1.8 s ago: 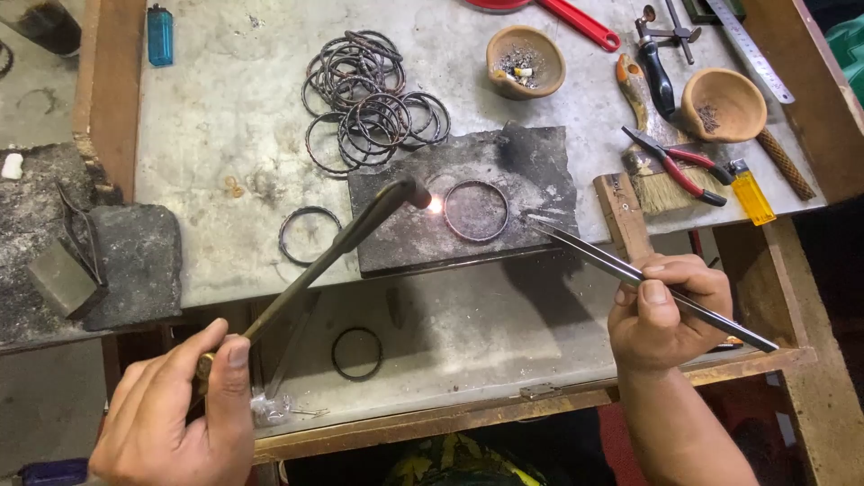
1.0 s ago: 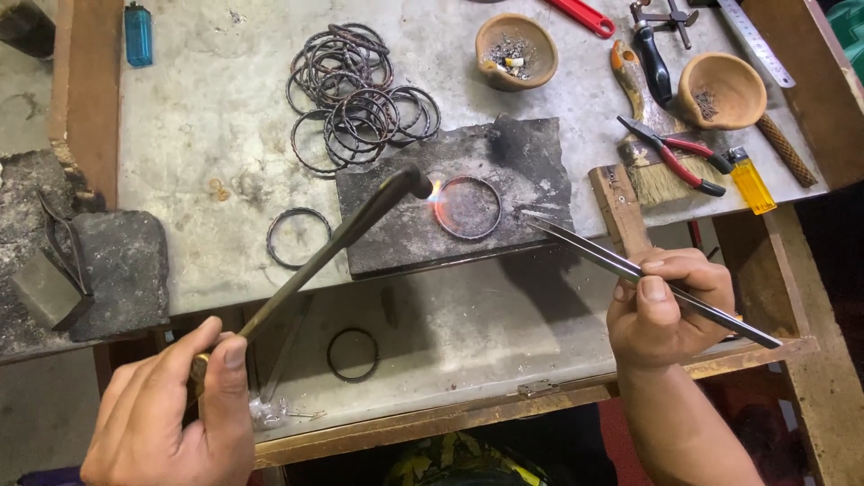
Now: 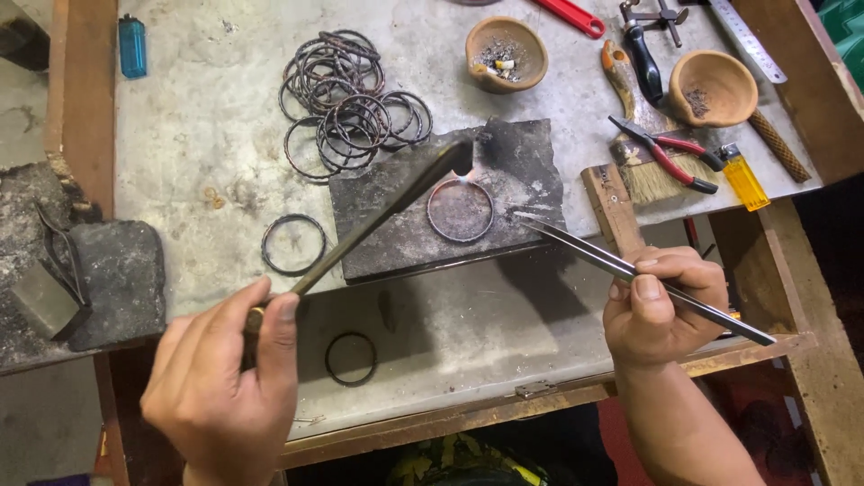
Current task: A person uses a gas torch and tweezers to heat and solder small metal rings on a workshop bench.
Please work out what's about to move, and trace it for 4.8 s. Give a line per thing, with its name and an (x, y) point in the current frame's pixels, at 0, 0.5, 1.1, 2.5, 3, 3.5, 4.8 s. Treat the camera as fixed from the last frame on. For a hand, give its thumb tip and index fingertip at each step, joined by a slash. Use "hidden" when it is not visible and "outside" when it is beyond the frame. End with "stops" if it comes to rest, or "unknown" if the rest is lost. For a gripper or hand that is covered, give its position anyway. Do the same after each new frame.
gas torch: (356, 238) (352, 248) (380, 248) (67, 286) hidden hidden (215, 296)
long metal tweezers: (644, 279) (646, 280) (650, 280) (584, 222) (565, 169) (462, 24) (572, 223)
left hand: (292, 299)/(267, 286) (289, 300)/(266, 290) (315, 304)/(287, 293) (61, 424)/(90, 416) unknown
right hand: (648, 278)/(650, 273) (645, 278)/(648, 274) (648, 278)/(649, 274) (563, 223)/(566, 205) (539, 168)/(540, 160) (439, 33)/(447, 28) (540, 212)/(541, 206)

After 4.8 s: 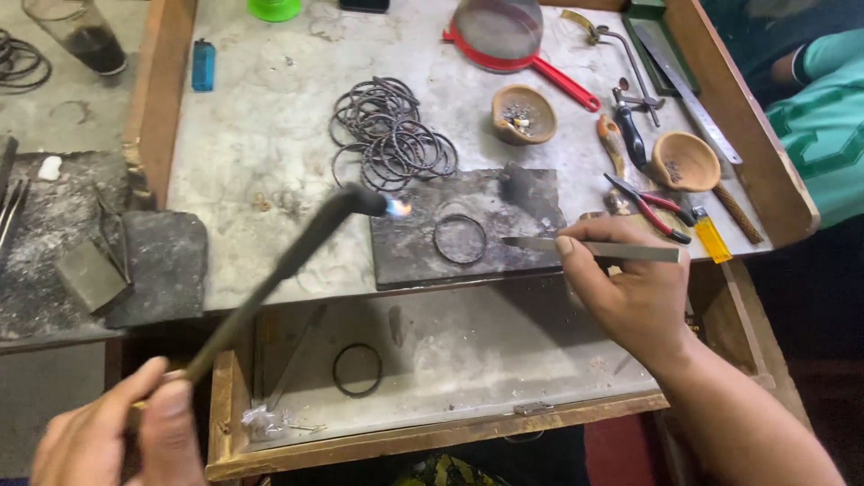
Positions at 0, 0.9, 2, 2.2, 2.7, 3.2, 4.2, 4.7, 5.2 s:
gas torch: (267, 288) (362, 271) (394, 268) (384, 261) (334, 302) (400, 258) (351, 284) (346, 315) (340, 290)
long metal tweezers: (591, 248) (572, 236) (625, 253) (626, 254) (625, 261) stops
left hand: (174, 384)/(162, 360) (302, 329)/(273, 316) (330, 312)/(304, 303) (321, 308)/(295, 298) (265, 370)/(237, 350) (342, 302)/(315, 290) (279, 349)/(256, 336) (273, 383)/(252, 361) (263, 359)/(237, 341)
right hand: (566, 237)/(565, 234) (551, 233)/(552, 226) (618, 245)/(616, 240) (619, 246)/(618, 242) (616, 254)/(617, 247) (627, 252)/(625, 250) stops

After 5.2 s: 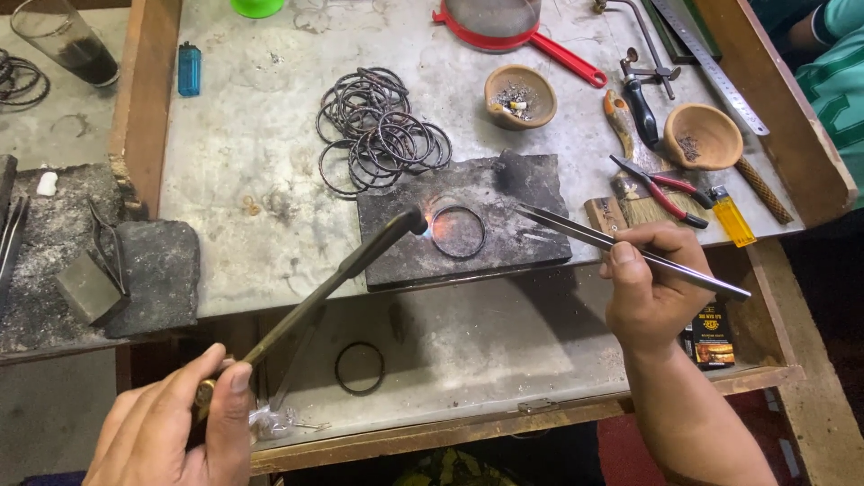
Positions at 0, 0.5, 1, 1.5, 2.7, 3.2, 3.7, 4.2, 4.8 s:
gas torch: (321, 293) (330, 301) (330, 262) (380, 257) (380, 288) (381, 262) (362, 309) (384, 310) (337, 322)
long metal tweezers: (632, 251) (633, 250) (637, 250) (654, 249) stops
left hand: (241, 368)/(218, 349) (250, 373)/(231, 355) (261, 315)/(245, 310) (316, 301)/(295, 291) (306, 335)/(288, 325) (315, 312)/(294, 301) (292, 365)/(274, 345) (312, 364)/(291, 348) (261, 403)/(239, 372)
right hand: (627, 243)/(626, 241) (628, 243)/(630, 241) (633, 244)/(635, 241) (647, 242)/(647, 239) (656, 240)/(654, 237) stops

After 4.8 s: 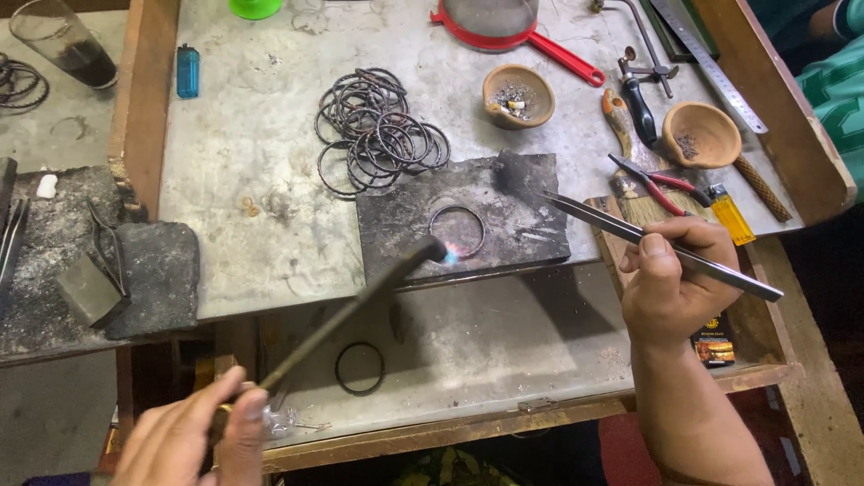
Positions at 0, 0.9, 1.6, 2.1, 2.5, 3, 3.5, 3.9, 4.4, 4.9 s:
gas torch: (337, 321) (316, 300) (309, 271) (340, 251) (337, 255) (335, 295) (119, 267) (115, 271) (264, 292) (380, 293)
long metal tweezers: (659, 244) (661, 244) (661, 244) (662, 245) (666, 245) (656, 248) (551, 278) (541, 279) (616, 236) (641, 234)
dark metal ring: (456, 231) (456, 231) (456, 231) (456, 231) (456, 231) (456, 231) (456, 231) (448, 233) (482, 215) (488, 214)
left hand: (262, 402)/(240, 372) (239, 368)/(229, 352) (232, 332)/(224, 328) (278, 301)/(263, 297) (271, 306)/(256, 299) (257, 359)/(246, 342) (80, 403)/(91, 384) (81, 424)/(105, 402) (188, 371)/(172, 357) (305, 344)/(287, 330)
right hand: (654, 238)/(655, 236) (658, 239)/(655, 234) (657, 238)/(655, 235) (658, 240)/(657, 235) (661, 240)/(660, 235) (649, 242)/(648, 238) (535, 283)/(537, 270) (527, 283)/(527, 270) (609, 230)/(606, 227) (631, 222)/(625, 223)

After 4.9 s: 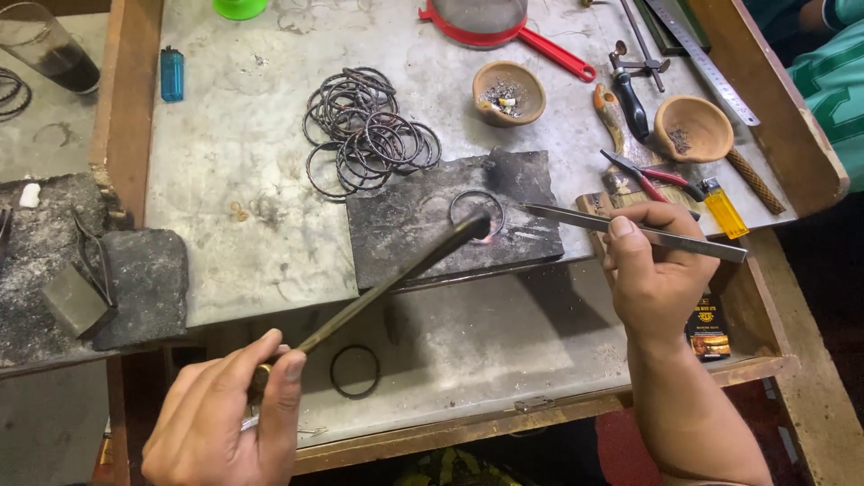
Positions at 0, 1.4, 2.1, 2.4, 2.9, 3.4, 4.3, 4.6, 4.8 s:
gas torch: (370, 297) (349, 288) (404, 278) (423, 258) (404, 230) (413, 247) (358, 260) (357, 252) (371, 239)
long metal tweezers: (632, 231) (669, 236) (682, 234) (686, 235) (685, 233) stops
left hand: (293, 350)/(275, 337) (280, 339)/(262, 329) (335, 321)/(314, 314) (358, 301)/(334, 291) (347, 273)/(326, 267) (347, 296)/(323, 280) (292, 308)/(270, 304) (292, 297)/(272, 293) (311, 283)/(292, 278)
right hand: (622, 219)/(615, 220) (660, 224)/(654, 225) (677, 223)/(671, 224) stops

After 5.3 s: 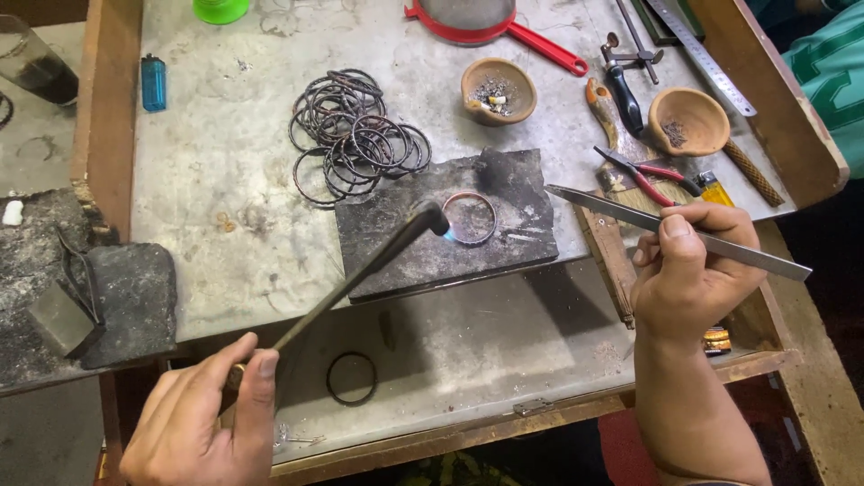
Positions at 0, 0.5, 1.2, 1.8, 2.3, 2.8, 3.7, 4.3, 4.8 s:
gas torch: (337, 293) (316, 272) (322, 280) (313, 274) (335, 296) (30, 245) outside outside (139, 291)
long metal tweezers: (676, 231) (674, 230) (675, 228) (674, 229) (664, 223) (583, 226) (524, 294) (395, 366) (397, 365)
left hand: (266, 346)/(248, 339) (248, 331)/(233, 326) (254, 336)/(239, 329) (244, 332)/(233, 326) (260, 353)/(247, 338) (28, 392)/(42, 371) outside outside (53, 421)/(55, 402)
right hand: (676, 217)/(669, 220) (674, 216)/(669, 218) (676, 214)/(671, 216) (676, 215)/(669, 217) (655, 210)/(651, 211) (571, 223)/(573, 213) (457, 294)/(457, 282) (376, 377)/(374, 362) (375, 377)/(369, 362)

